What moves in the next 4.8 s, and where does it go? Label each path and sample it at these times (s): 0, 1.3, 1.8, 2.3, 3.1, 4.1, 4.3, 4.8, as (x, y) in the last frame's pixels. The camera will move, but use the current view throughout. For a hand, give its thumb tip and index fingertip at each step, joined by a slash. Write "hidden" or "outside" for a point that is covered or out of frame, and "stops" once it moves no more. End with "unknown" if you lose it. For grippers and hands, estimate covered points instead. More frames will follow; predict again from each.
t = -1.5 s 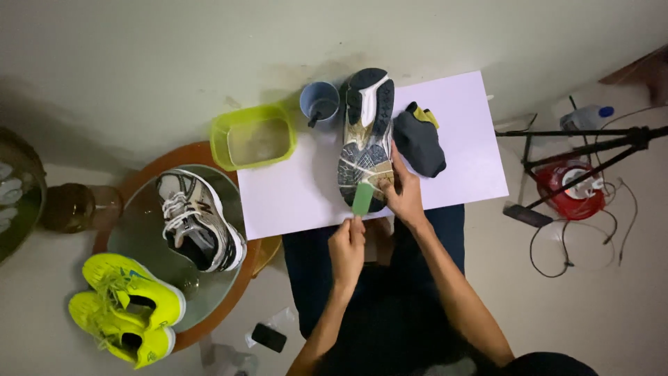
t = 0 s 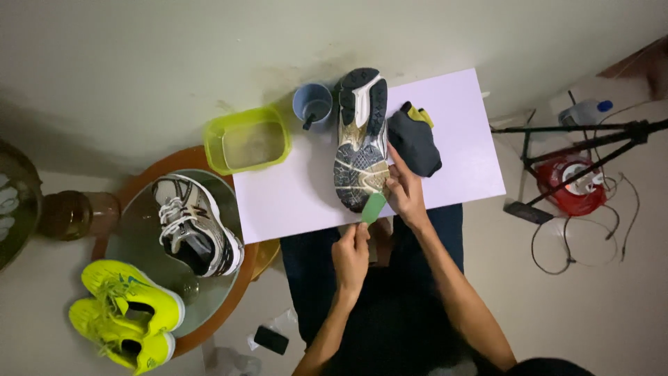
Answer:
green scrub brush: (372, 211) (276, 169) (264, 135) (248, 134) (354, 186) (360, 194) (364, 200) (361, 217)
left hand: (363, 223)/(367, 241) (269, 191)/(274, 198) (247, 138)/(247, 140) (233, 148)/(240, 154) (349, 205)/(356, 219) (353, 209)/(363, 226) (360, 215)/(363, 232) (356, 232)/(361, 250)
right hand: (388, 183)/(388, 145) (383, 176)/(387, 144) (387, 177)/(390, 145) (388, 176)/(391, 144) (386, 178)/(388, 145) (387, 168)/(386, 141) stops

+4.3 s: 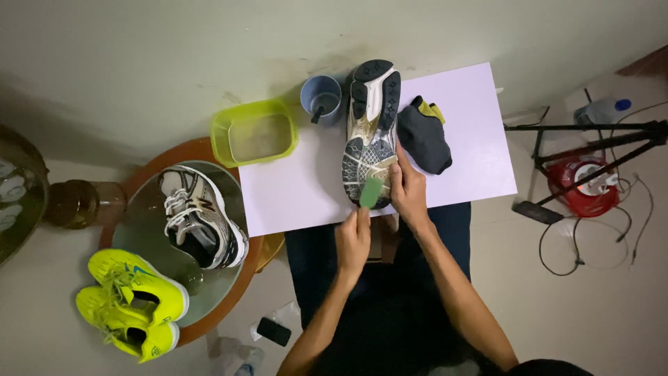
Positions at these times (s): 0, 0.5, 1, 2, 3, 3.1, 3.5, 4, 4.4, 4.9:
green scrub brush: (369, 195) (367, 213) (367, 210) (382, 191) (391, 175) (385, 206) (374, 160) (375, 195) (379, 193) (375, 213)
left hand: (365, 211)/(368, 228) (361, 228)/(366, 246) (363, 226)/(368, 241) (375, 211)/(380, 209) (384, 194)/(385, 205) (378, 221)/(382, 230) (365, 178)/(370, 201) (365, 207)/(367, 222) (369, 205)/(365, 219) (365, 223)/(350, 232)

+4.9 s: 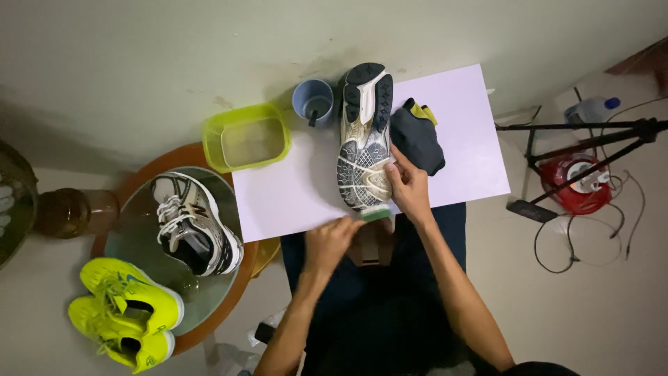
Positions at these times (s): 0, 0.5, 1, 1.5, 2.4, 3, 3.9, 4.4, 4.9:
green scrub brush: (372, 215) (337, 204) (361, 212) (354, 179) (354, 189) (360, 186) (380, 198) (362, 189) (347, 175)
left hand: (362, 225)/(347, 235) (323, 202)/(316, 203) (352, 208)/(339, 213) (345, 179)/(331, 188) (348, 186)/(331, 191) (355, 182)/(336, 191) (378, 189)/(362, 191) (359, 181)/(343, 183) (344, 163)/(326, 172)

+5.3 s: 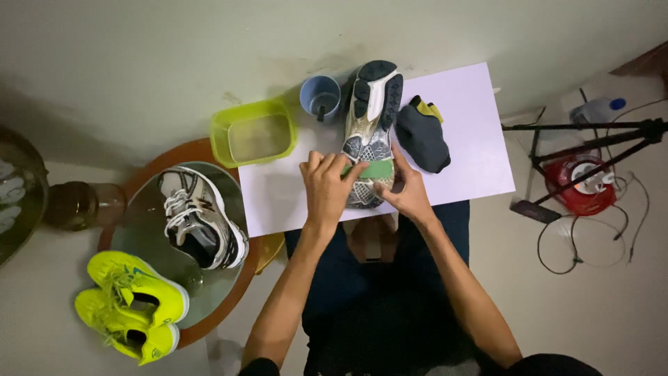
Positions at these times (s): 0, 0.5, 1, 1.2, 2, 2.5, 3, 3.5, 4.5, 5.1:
green scrub brush: (374, 169) (344, 161) (359, 151) (370, 110) (386, 97) (391, 65) (362, 92) (359, 120) (359, 137) (363, 131)
left hand: (373, 164)/(349, 171) (339, 158)/(322, 167) (356, 163)/(344, 169) (366, 126)/(361, 135) (383, 113)/(368, 119) (389, 82)/(374, 91) (357, 113)/(356, 121) (354, 138)/(353, 143) (356, 157)/(354, 139) (361, 154)/(353, 130)
right hand: (375, 188)/(390, 143) (369, 189)/(389, 137) (364, 183)/(389, 138) (366, 183)/(389, 139) (368, 184)/(391, 138) (367, 183)/(391, 140) (366, 181)/(390, 138) (365, 183)/(389, 138) (369, 186)/(388, 140) (365, 165)/(396, 134)

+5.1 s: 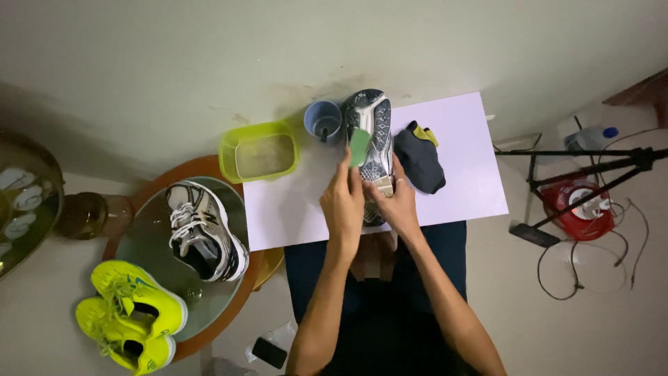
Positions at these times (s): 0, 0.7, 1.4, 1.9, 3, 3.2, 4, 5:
green scrub brush: (358, 149) (353, 105) (373, 101) (364, 94) (365, 128) (359, 194) (351, 162) (368, 186)
left hand: (356, 171)/(349, 148) (350, 125)/(343, 106) (366, 118)/(364, 99) (361, 109)/(360, 93) (362, 151)/(356, 133) (358, 211)/(352, 192) (352, 177)/(347, 163) (368, 203)/(362, 184)
right hand: (360, 181)/(390, 152) (369, 184)/(392, 158) (372, 190)/(398, 163) (371, 190)/(394, 164) (374, 184)/(398, 159) (372, 184)/(396, 159) (374, 181)/(399, 156) (383, 174)/(398, 153)

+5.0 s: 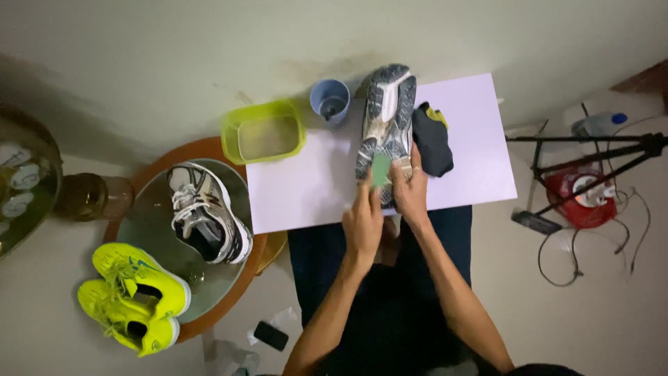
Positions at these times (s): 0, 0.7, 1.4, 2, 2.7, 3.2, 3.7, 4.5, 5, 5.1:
green scrub brush: (379, 172) (386, 211) (392, 169) (395, 136) (392, 179) (380, 210) (373, 200) (389, 214) (356, 207) (363, 209)
left hand: (378, 190)/(373, 170) (389, 228)/(382, 211) (390, 189)/(385, 166) (395, 158)/(389, 135) (387, 198)/(384, 177) (356, 210)/(378, 206) (362, 197)/(354, 200) (380, 212)/(371, 215) (347, 205)/(340, 210) (355, 209)/(348, 213)
right hand: (394, 161)/(410, 139) (397, 160)/(409, 136) (403, 157)/(407, 134) (407, 161)/(408, 135) (410, 162)/(408, 135) (407, 165)/(408, 136) (390, 172)/(405, 140) stops

